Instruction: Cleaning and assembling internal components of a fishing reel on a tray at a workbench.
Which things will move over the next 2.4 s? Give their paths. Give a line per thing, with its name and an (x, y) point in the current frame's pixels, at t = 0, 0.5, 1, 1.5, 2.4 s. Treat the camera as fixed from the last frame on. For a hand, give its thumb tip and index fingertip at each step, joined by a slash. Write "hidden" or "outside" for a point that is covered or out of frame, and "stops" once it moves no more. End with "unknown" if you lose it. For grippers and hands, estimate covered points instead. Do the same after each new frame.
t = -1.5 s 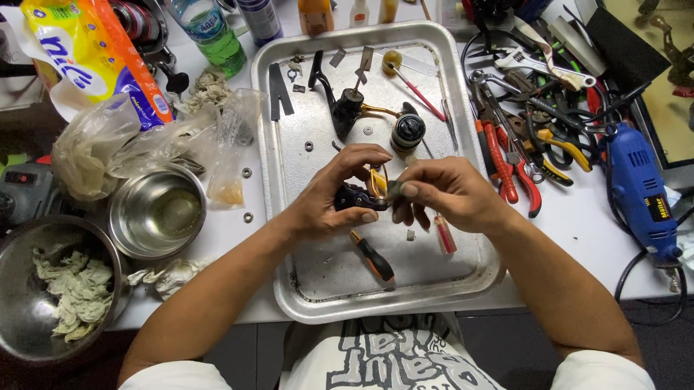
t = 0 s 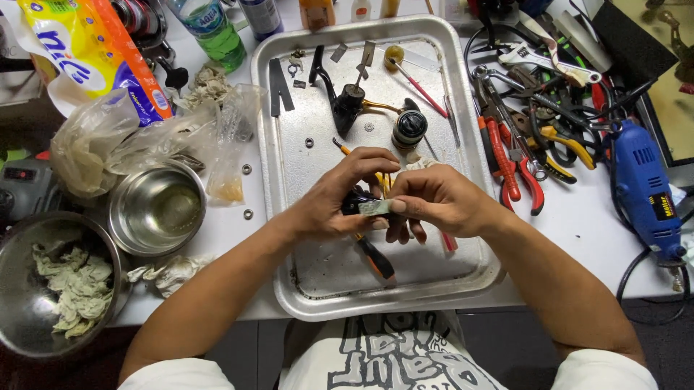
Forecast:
small grey-green sandpaper piece: (376, 207) (384, 204) (375, 211) (388, 207) (387, 217)
left hand: (388, 226)/(399, 165) (386, 225)/(398, 164) (390, 223)/(400, 167) (383, 229)/(393, 164) (377, 221)/(358, 162)
right hand: (389, 205)/(393, 220) (391, 204)/(393, 219) (388, 205)/(394, 218) (392, 206)/(391, 219) (389, 203)/(381, 196)

